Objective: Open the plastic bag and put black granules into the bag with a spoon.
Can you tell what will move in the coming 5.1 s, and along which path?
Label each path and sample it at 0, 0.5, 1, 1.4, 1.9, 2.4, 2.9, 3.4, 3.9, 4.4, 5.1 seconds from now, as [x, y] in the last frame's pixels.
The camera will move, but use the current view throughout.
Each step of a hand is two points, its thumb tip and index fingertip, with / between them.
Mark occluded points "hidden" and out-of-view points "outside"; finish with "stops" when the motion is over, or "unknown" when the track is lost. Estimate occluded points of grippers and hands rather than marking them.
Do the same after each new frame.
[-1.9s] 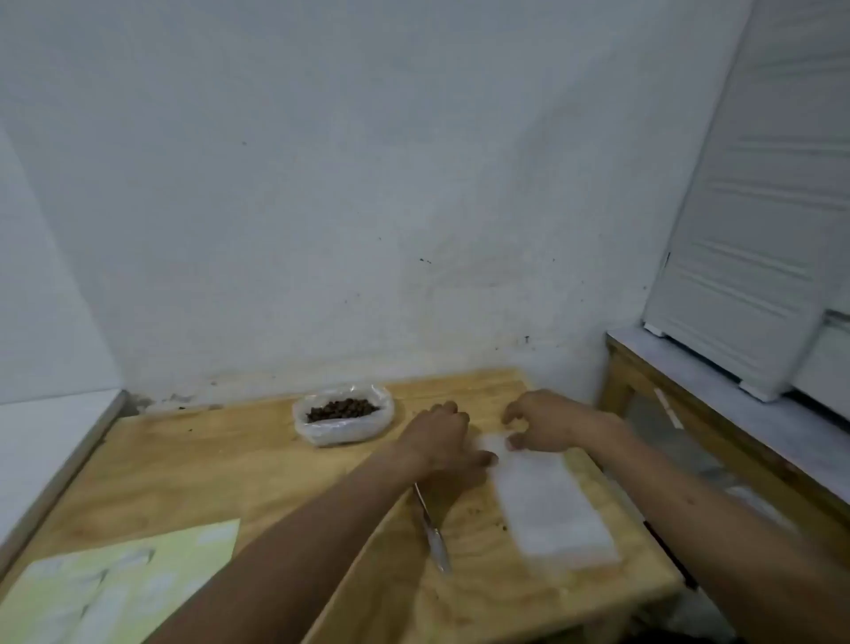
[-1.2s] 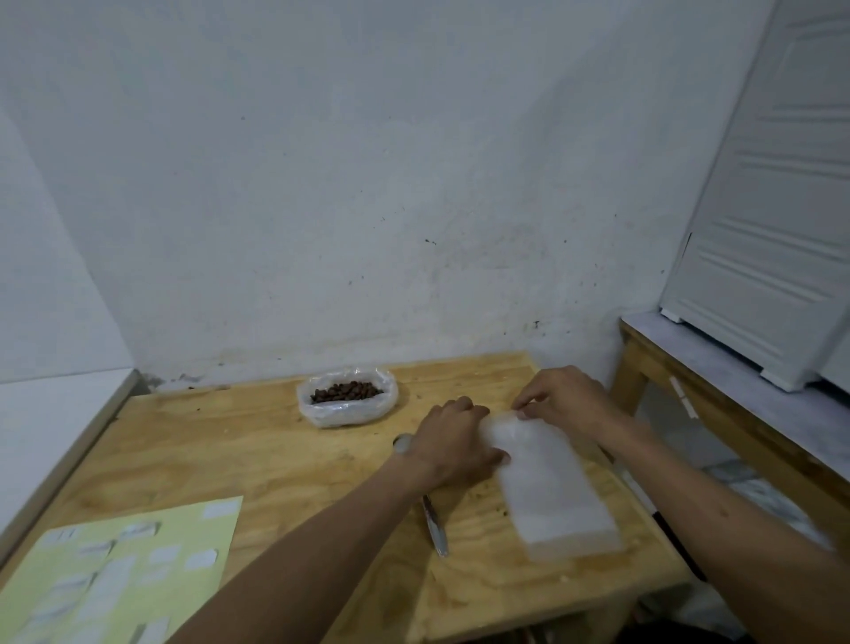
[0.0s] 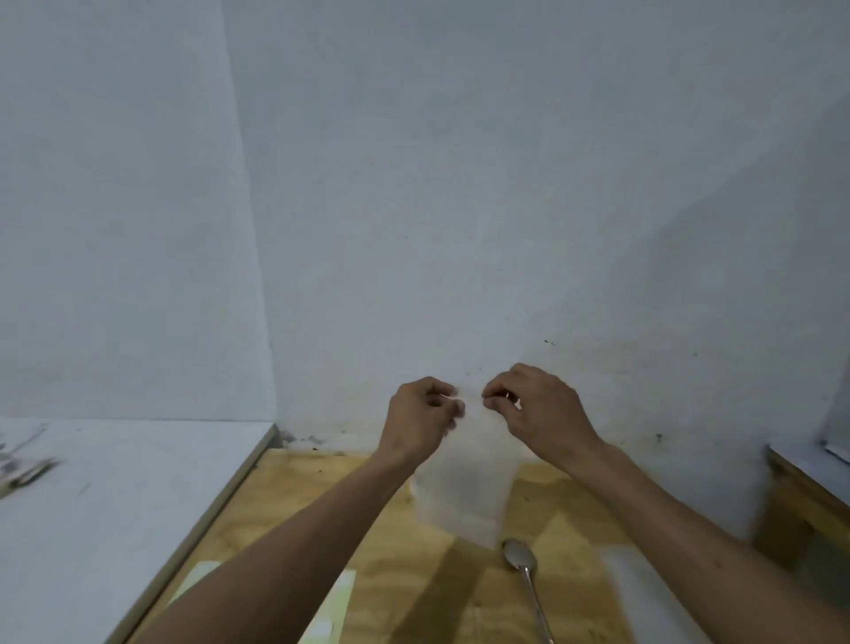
translucent plastic zip bag: [465, 471] [427, 462] [440, 470] [432, 481] [455, 498] [426, 462] [427, 458] [432, 467] [426, 484] [403, 480] [391, 479]
metal spoon: [534, 594] [534, 594] [534, 594] [534, 594] [534, 594] [534, 594] [534, 594] [534, 594] [533, 613] [517, 464] [494, 443]
left hand: [454, 404]/[453, 398] [459, 434]/[435, 377] [483, 483]/[445, 388] [453, 407]/[447, 408] [422, 429]/[424, 444] [441, 411]/[444, 389] [461, 490]/[437, 420] [465, 492]/[443, 431] [459, 509]/[430, 446] [437, 497]/[409, 434] [424, 501]/[398, 438]
right hand: [489, 396]/[484, 399] [472, 412]/[465, 413] [462, 439]/[463, 434] [472, 431]/[463, 427] [462, 439]/[447, 440] [452, 423]/[451, 440] [461, 445]/[450, 447] [457, 454]/[450, 467] [518, 591]/[553, 586] [512, 455]/[526, 471] [511, 417]/[507, 436]

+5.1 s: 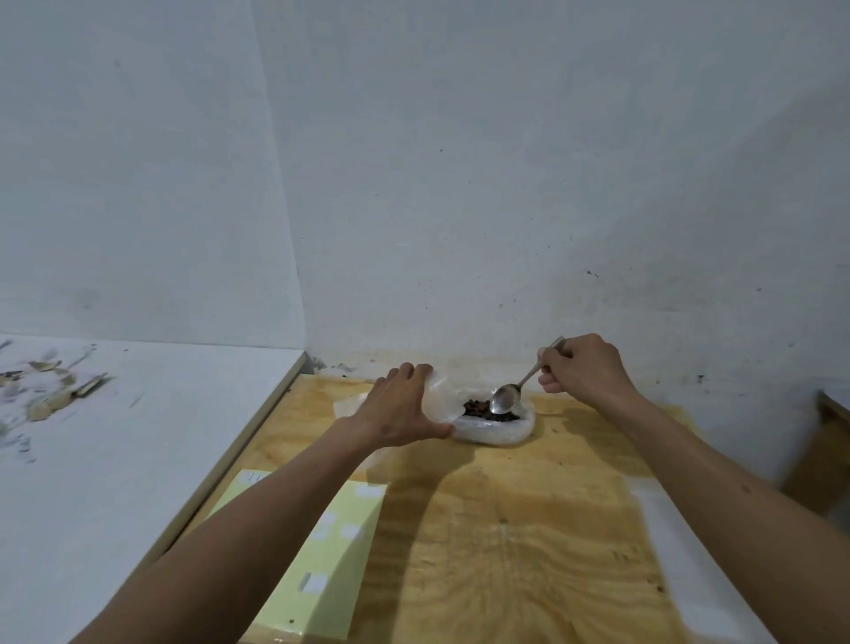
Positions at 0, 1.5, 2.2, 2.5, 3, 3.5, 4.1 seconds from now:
translucent plastic zip bag: [422, 405] [414, 429] [411, 441] [394, 443] [402, 435] [390, 444] [389, 429]
metal spoon: [530, 374] [489, 365] [518, 399] [525, 395] [504, 368] [495, 366] [515, 404]
left hand: [454, 427]/[429, 368] [466, 422]/[436, 369] [469, 422]/[438, 387] [452, 424]/[423, 384] [459, 416]/[433, 376] [443, 429]/[420, 396] [445, 406]/[417, 370]
right hand: [548, 350]/[543, 369] [510, 347]/[502, 361] [540, 392]/[529, 405] [553, 392]/[549, 402] [528, 355]/[521, 367] [524, 346]/[513, 359] [534, 390]/[525, 412]

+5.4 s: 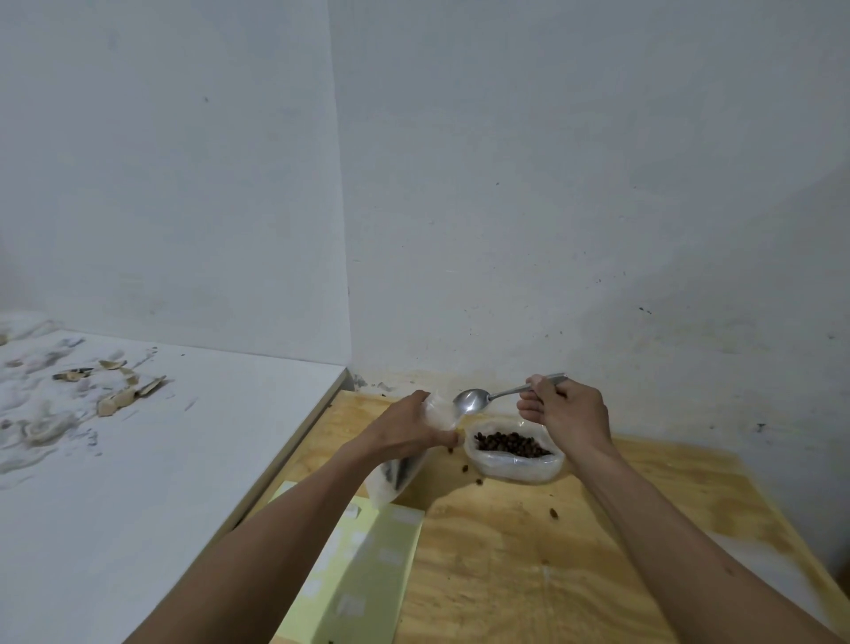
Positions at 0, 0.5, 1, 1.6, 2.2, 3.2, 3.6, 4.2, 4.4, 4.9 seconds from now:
translucent plastic zip bag: [406, 458] [424, 443] [439, 430] [472, 422] [457, 435] [431, 407] [412, 399] [389, 385] [380, 393] [385, 435]
metal spoon: [509, 392] [555, 404] [557, 448] [549, 451] stops
left hand: [462, 438]/[437, 405] [478, 411]/[448, 381] [497, 390]/[440, 354] [459, 358]/[465, 372] [465, 363]/[469, 376] [426, 336]/[433, 346] [397, 336]/[403, 343] [354, 371]/[362, 352] [348, 381]/[352, 364] [356, 419]/[361, 410]
right hand: [536, 379]/[527, 393] [583, 384]/[572, 398] [567, 428]/[587, 442] [505, 391]/[505, 403] [478, 378]/[478, 389] [450, 358]/[500, 387] [450, 361]/[449, 368] [413, 377]/[407, 373] [401, 383]/[399, 382] [407, 418]/[419, 429]

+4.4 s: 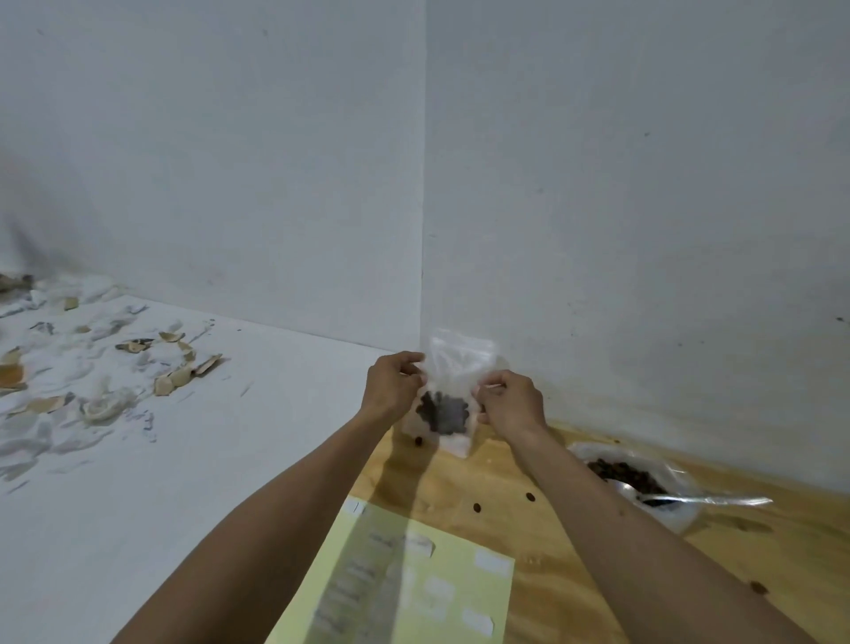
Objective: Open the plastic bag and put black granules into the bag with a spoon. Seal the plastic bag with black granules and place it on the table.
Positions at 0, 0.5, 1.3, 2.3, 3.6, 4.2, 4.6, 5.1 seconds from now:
translucent plastic zip bag: [452, 393] [455, 443] [455, 447] [460, 453] stops
translucent plastic zip bag: hidden hidden hidden outside [831, 551] [703, 510] [685, 486] [642, 415]
left hand: [418, 379]/[421, 359] [424, 423]/[432, 416] [452, 416]/[448, 391] outside [786, 481]/[742, 439] [605, 424]/[605, 436] [572, 416]/[586, 431] [655, 457]/[599, 331]
right hand: [480, 388]/[478, 386] [485, 429]/[499, 443] [478, 429]/[483, 402] outside [785, 419]/[779, 437] [627, 389]/[627, 422] [618, 406]/[634, 423] [635, 392]/[622, 392]

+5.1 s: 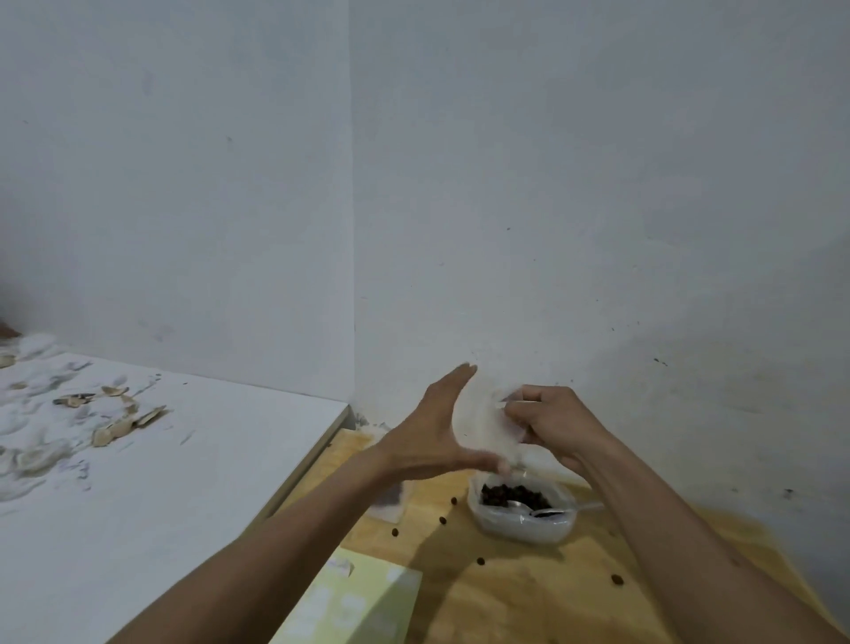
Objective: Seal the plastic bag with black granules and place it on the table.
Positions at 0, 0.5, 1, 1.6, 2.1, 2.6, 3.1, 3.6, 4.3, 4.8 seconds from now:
translucent plastic zip bag: [487, 424] [481, 436] [480, 461] [475, 462] [448, 488] [436, 496] [434, 491] [433, 502] [432, 514] [429, 505]
metal spoon: [555, 510] [555, 510] [555, 510] [555, 510] [564, 504] [547, 494] [557, 473] [537, 428] [565, 494] [545, 446]
left hand: [510, 461]/[479, 369] [498, 477]/[472, 390] [505, 491]/[489, 405] [503, 489]/[482, 416] [481, 505]/[466, 429] [469, 519]/[455, 443] [484, 496]/[462, 425] [492, 496]/[468, 436] [496, 509]/[470, 445] [492, 493]/[464, 430]
right hand: [509, 416]/[498, 416] [518, 414]/[500, 403] [490, 454]/[504, 465] [526, 442]/[526, 443] [575, 505]/[613, 514] [567, 489]/[562, 502] [594, 469]/[587, 484] [558, 409]/[559, 439] [584, 490]/[576, 504] [575, 440]/[566, 456]

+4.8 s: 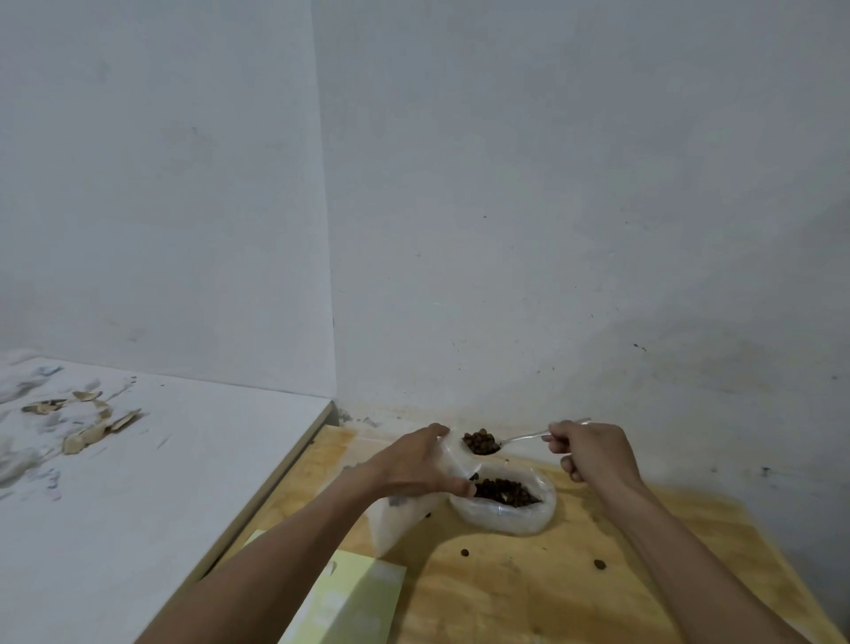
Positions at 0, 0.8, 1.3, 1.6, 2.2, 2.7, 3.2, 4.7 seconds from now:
translucent plastic zip bag: [412, 499] [406, 504] [394, 492] [389, 492] [390, 484] [399, 445] [424, 445] [397, 467]
metal spoon: [526, 436] [530, 475] [534, 448] [505, 429] [509, 426] [530, 502] [515, 503] [515, 503]
left hand: [474, 485]/[446, 423] [473, 489]/[445, 446] [456, 474]/[432, 429] [450, 471]/[422, 426] [449, 456]/[423, 430] [447, 396]/[401, 368] [418, 376]/[432, 379] [392, 399]/[397, 402]
right hand: [555, 429]/[547, 444] [556, 458]/[557, 490] [566, 445]/[558, 460] [534, 420]/[524, 438] [530, 412]/[526, 442] [539, 513]/[571, 532] [466, 421]/[468, 418] [423, 424]/[450, 447]

